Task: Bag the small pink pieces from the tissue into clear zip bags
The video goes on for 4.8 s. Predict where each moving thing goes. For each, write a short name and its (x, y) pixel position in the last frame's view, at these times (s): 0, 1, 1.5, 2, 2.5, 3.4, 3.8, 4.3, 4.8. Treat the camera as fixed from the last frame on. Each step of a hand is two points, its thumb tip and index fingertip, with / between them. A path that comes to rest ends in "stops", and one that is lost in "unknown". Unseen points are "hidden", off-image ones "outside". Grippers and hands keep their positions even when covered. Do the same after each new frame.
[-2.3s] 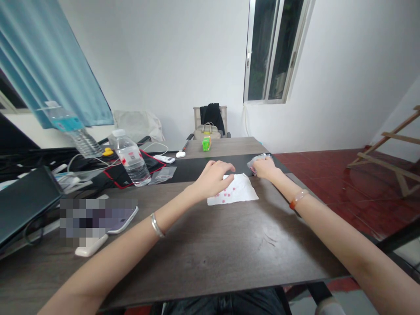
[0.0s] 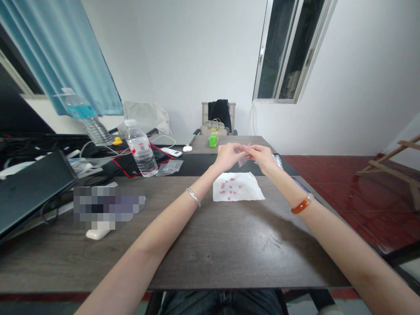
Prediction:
left hand: (249, 152)/(246, 154) (241, 150)/(242, 148) (240, 155)/(240, 144) (242, 157)/(237, 151) (242, 159)/(239, 164) (242, 153)/(241, 157) (234, 149)/(232, 154) (231, 154)/(239, 155) (240, 160)/(245, 151)
right hand: (243, 146)/(244, 152) (244, 149)/(242, 154) (241, 152)/(240, 158) (239, 153)/(239, 159) (238, 151)/(238, 161) (241, 154)/(241, 158) (245, 156)/(245, 161) (241, 157)/(242, 163) (246, 149)/(238, 160)

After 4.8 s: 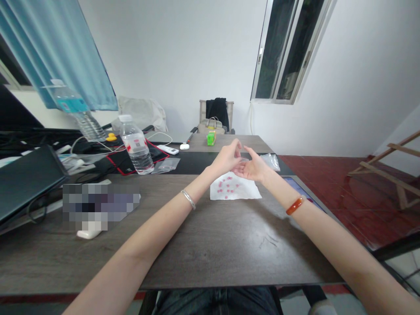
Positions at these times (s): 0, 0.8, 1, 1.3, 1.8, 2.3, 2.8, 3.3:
small clear zip bag: (239, 161) (241, 163) (241, 164) (239, 164) (238, 163) (237, 160) (237, 157) (235, 152)
left hand: (238, 159)/(243, 150) (232, 165)/(238, 160) (232, 165)/(234, 160) (236, 164)/(233, 164) (235, 163)/(235, 163) (237, 160)/(236, 159) (238, 152)/(239, 153) (234, 151)/(233, 148)
right hand: (244, 148)/(236, 159) (244, 162)/(241, 162) (249, 161)/(247, 160) (248, 163)/(248, 161) unknown

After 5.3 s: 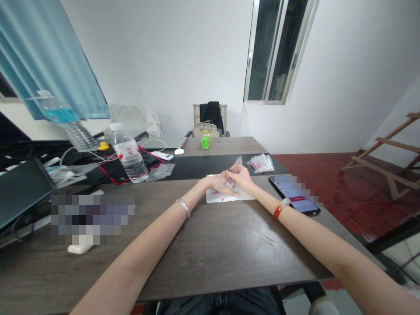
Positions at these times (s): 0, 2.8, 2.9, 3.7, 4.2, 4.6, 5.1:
right hand: (226, 173)/(231, 171) (227, 169)/(230, 170) (227, 168)/(230, 170) (223, 174)/(229, 168) (232, 166)/(233, 165) (234, 164)/(232, 165) (232, 160)/(225, 164)

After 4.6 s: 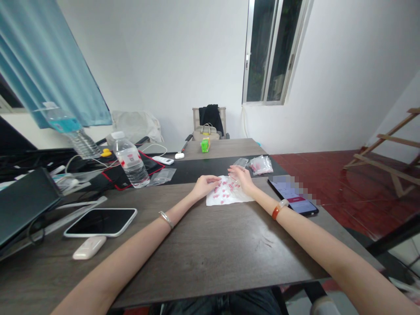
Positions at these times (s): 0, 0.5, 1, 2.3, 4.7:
small clear zip bag: (240, 164) (235, 165) (227, 166) (169, 173) (166, 175)
left hand: (222, 183)/(222, 181) (220, 176)/(221, 175) (218, 174)/(217, 176) (164, 183)/(161, 181) (227, 163)/(223, 165)
right hand: (232, 167)/(231, 168) (231, 163)/(224, 167) (222, 172)/(222, 176) (173, 182)/(183, 170) (244, 152)/(243, 151)

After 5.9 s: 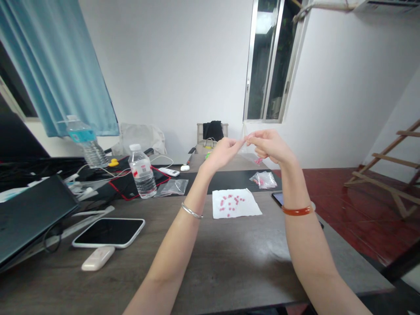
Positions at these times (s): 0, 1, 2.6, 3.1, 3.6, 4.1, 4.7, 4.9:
small clear zip bag: (257, 153) (237, 165) (230, 156) (230, 155) (234, 167) (235, 176) (237, 171) (241, 172)
left hand: (248, 139)/(233, 152) (239, 164)/(230, 169) (230, 140)/(225, 151) (230, 139)/(224, 152) (227, 161)/(225, 165) (230, 180)/(233, 176) (233, 170)/(236, 170) (236, 179)/(240, 177)
right hand: (246, 138)/(250, 144) (229, 154)/(239, 160) (235, 141)/(242, 148) (236, 143)/(244, 150) (237, 162)/(241, 163) (236, 175)/(240, 177) (239, 158)/(230, 178) (245, 164)/(236, 174)

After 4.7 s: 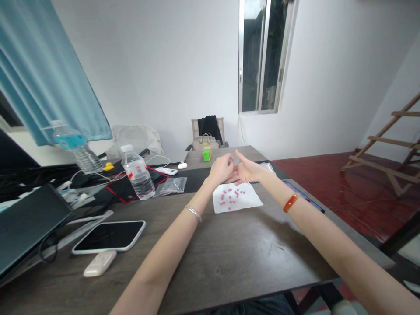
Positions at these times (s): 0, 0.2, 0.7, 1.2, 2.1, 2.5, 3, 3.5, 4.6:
small clear zip bag: (236, 164) (239, 164) (251, 169) (246, 170) (240, 172) (243, 170) (240, 169) (227, 169) hidden
left hand: (231, 163)/(235, 163) (235, 172)/(239, 170) (237, 181)/(233, 171) (243, 203)/(235, 188) (241, 198)/(235, 189) (230, 188)/(232, 186) (239, 191)/(236, 187) (223, 179)/(227, 185) unknown
right hand: (236, 150)/(228, 172) (243, 156)/(234, 167) (239, 172)/(240, 172) (234, 178)/(239, 176) (230, 183)/(234, 179) (233, 174)/(234, 179) (230, 178)/(234, 180) (233, 177)/(233, 180) (247, 177)/(243, 174)

